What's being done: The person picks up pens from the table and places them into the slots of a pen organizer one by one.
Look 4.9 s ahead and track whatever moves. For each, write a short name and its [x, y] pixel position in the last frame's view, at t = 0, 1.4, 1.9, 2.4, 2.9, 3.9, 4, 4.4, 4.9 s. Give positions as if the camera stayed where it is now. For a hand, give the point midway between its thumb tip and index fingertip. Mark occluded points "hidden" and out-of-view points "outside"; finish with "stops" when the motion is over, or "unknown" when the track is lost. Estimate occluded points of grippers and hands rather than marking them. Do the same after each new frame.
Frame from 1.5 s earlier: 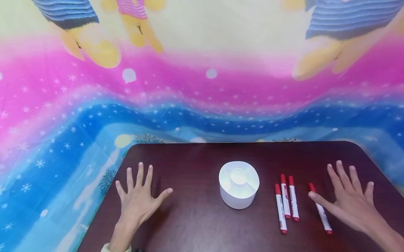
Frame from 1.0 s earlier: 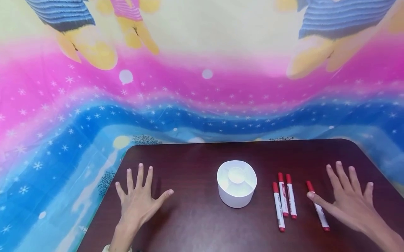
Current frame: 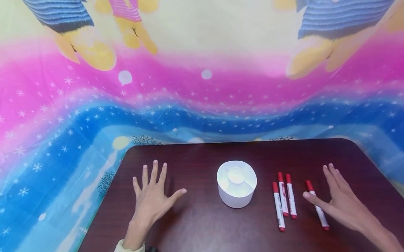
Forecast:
white marker with red cap: [318, 206] [318, 206] [318, 206] [318, 206] [317, 204] [291, 187] [288, 184] [279, 175] [271, 168]
left hand: [176, 177] [210, 177] [216, 179] [224, 179] [227, 179] stops
right hand: [319, 180] [318, 187] [319, 188] [315, 190] [313, 191] [290, 172] [287, 169] [280, 161] [275, 154]

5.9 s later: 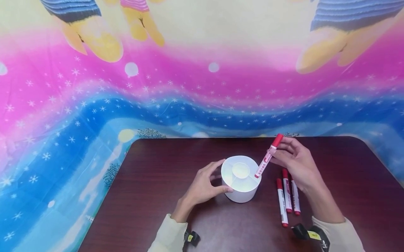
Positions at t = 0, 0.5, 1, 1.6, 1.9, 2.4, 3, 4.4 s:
white marker with red cap: [269, 156] [264, 158] [261, 159] [258, 160] [231, 158] stops
right hand: [275, 145] [269, 148] [266, 150] [262, 152] [261, 152] [269, 152] [285, 158] [300, 178]

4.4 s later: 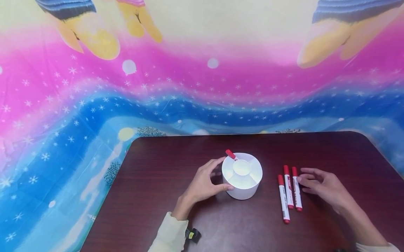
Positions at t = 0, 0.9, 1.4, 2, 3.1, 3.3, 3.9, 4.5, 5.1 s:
white marker with red cap: [297, 189] [297, 189] [301, 186] [294, 176] [283, 161] [280, 159] [271, 154] [266, 156] [262, 157]
right hand: [302, 175] [298, 178] [299, 174] [294, 165] [286, 150] [285, 148] [276, 144] [272, 148] [267, 150]

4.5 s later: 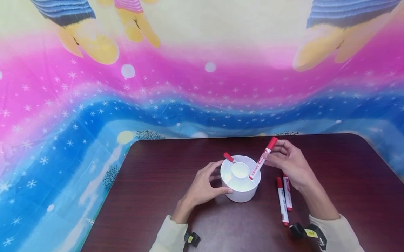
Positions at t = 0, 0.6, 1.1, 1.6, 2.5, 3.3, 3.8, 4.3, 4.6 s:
white marker with red cap: [263, 158] [260, 159] [254, 162] [227, 158] stops
white marker with red cap: [287, 192] [287, 192] [287, 192] [287, 192] [287, 192] [287, 192] [287, 192] [288, 189] [291, 181]
right hand: [269, 150] [265, 152] [263, 151] [266, 151] [289, 164] [295, 174] [291, 178] [290, 180] [293, 172]

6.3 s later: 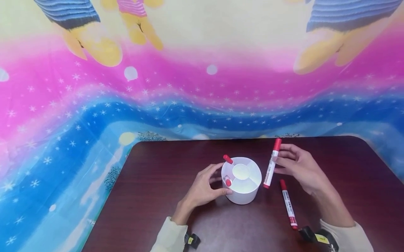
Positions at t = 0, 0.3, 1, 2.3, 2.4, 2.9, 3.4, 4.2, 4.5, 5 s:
white marker with red cap: [272, 163] [272, 162] [271, 159] [265, 160] [265, 161] [261, 162] [232, 158] stops
right hand: [277, 152] [277, 151] [277, 151] [271, 154] [270, 154] [266, 155] [266, 156] [288, 166] [293, 177] [294, 190]

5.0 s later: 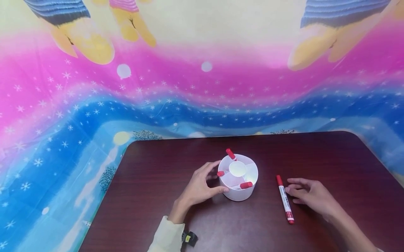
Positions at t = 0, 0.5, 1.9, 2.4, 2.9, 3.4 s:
white marker with red cap: [285, 199] [285, 199] [275, 162] [268, 154] [263, 157] [260, 157]
right hand: [290, 185] [284, 188] [278, 151] [274, 145] [269, 148] [266, 150]

